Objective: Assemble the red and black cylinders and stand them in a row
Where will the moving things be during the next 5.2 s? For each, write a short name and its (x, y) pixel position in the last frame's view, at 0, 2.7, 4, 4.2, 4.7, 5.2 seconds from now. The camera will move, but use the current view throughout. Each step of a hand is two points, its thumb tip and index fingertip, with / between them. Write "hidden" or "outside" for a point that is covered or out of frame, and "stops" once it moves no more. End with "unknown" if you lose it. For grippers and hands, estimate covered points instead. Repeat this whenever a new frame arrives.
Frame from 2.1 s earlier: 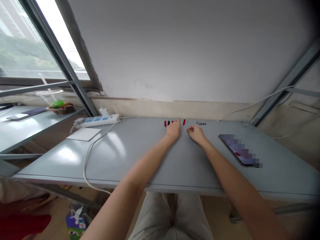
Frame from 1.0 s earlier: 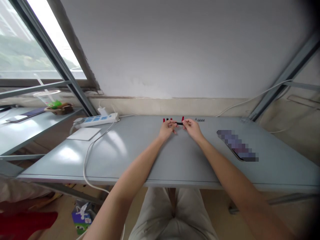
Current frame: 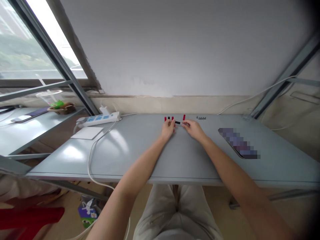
red cylinder: (173, 118) (173, 118) (174, 122) (177, 125) (177, 124) (175, 121)
black cylinder: (178, 123) hidden hidden (184, 118) stops
left hand: (175, 120)/(175, 124) (184, 122)/(185, 121) (173, 124)/(173, 120) (175, 126)/(176, 125) (174, 124)/(175, 124) (173, 122)/(173, 122)
right hand: (182, 126)/(181, 124) (186, 123)/(188, 122) (176, 124)/(176, 125) (180, 126)/(179, 127) (182, 127)/(182, 126) (185, 126)/(186, 125)

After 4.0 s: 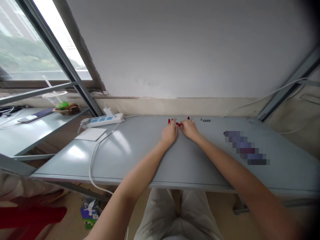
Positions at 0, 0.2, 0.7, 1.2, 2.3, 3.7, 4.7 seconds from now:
black cylinder: (173, 119) (173, 119) (173, 119) (173, 119) (173, 119) hidden (182, 125)
red cylinder: (178, 124) (181, 127) (181, 126) (179, 123) (187, 123) stops
left hand: (177, 127)/(177, 122) (179, 128)/(180, 127) (178, 126)/(178, 126) (177, 124)/(177, 124) (188, 126)/(186, 125) (175, 128)/(171, 117) (179, 124)/(180, 123)
right hand: (180, 126)/(179, 127) (184, 129)/(183, 129) (186, 129)/(186, 129) (189, 128)/(189, 128) (191, 126)/(191, 126) (191, 126)/(191, 126) (189, 124)/(189, 128)

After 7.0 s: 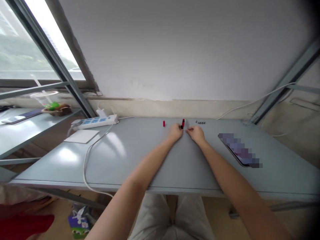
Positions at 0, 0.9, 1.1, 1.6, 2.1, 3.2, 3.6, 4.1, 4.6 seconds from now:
red cylinder: (164, 124) hidden hidden (168, 128) (177, 128) (181, 129) (183, 130) (184, 130) (179, 130)
left hand: (182, 130)/(182, 129) (174, 128)/(174, 120) (167, 127)/(166, 116) (166, 126)/(167, 125) (173, 127)/(175, 125) (182, 131)/(181, 131) (184, 133)/(183, 133) (184, 132)/(185, 129) (175, 131)/(175, 131)
right hand: (186, 130)/(187, 131) (186, 130)/(187, 130) (186, 130)/(187, 130) (184, 129)/(185, 133) (180, 126)/(180, 132) (188, 133)/(188, 133) stops

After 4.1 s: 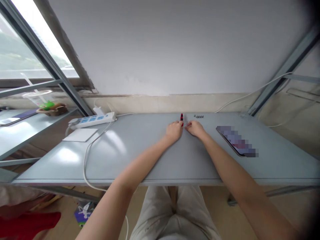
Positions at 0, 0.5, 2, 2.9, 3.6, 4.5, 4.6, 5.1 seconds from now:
red cylinder: (182, 125) (177, 125) (178, 125) (163, 119) stops
left hand: (182, 127)/(183, 123) (174, 126)/(174, 125) (176, 124)/(176, 124) (163, 122)/(162, 124) (178, 123)/(180, 116) (174, 124)/(173, 124) stops
right hand: (185, 128)/(187, 126) (187, 127)/(187, 126) (181, 128)/(179, 126) (189, 125)/(188, 127) (185, 125)/(187, 124) stops

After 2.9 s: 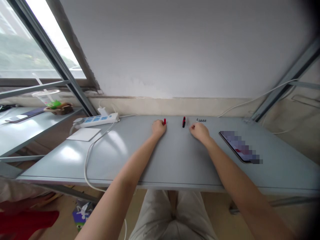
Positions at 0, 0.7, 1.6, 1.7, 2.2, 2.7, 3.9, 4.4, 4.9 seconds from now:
black cylinder: (183, 125) (183, 125) (178, 127) (178, 128) (178, 127) (179, 126) (178, 125) (169, 121) (169, 120)
left hand: (166, 125)/(164, 126) (181, 126)/(182, 120) (176, 127)/(175, 127) (176, 127)/(175, 127) (175, 127)/(174, 127) (176, 127)/(176, 127) (159, 118)/(160, 119) (168, 125)/(165, 123) (167, 126)/(166, 125)
right hand: (191, 128)/(191, 130) (187, 128)/(189, 128) (187, 127)/(188, 127) (187, 127)/(188, 127) (190, 129)/(189, 128) (191, 129)/(189, 127) (177, 130)/(177, 130) (169, 125)/(169, 124) (169, 125)/(170, 124)

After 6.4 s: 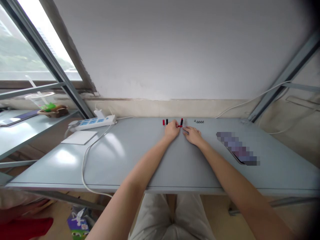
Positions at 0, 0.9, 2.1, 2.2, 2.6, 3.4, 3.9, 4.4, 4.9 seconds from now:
red cylinder: (180, 126) (175, 129) (177, 129) (177, 130) (175, 124) (171, 122) stops
left hand: (178, 127)/(179, 126) (172, 129)/(172, 130) (174, 128)/(174, 127) (175, 128)/(174, 127) (167, 121)/(168, 123) (160, 123)/(162, 124) (181, 132)/(183, 122) (181, 125)/(184, 124) (175, 128)/(175, 127)
right hand: (184, 132)/(183, 128) (185, 128)/(183, 126) (179, 132)/(180, 131) (179, 133)/(179, 132) (175, 129)/(175, 129) (172, 127)/(172, 127) (188, 130)/(186, 128) (186, 130)/(184, 127) (183, 130)/(182, 127)

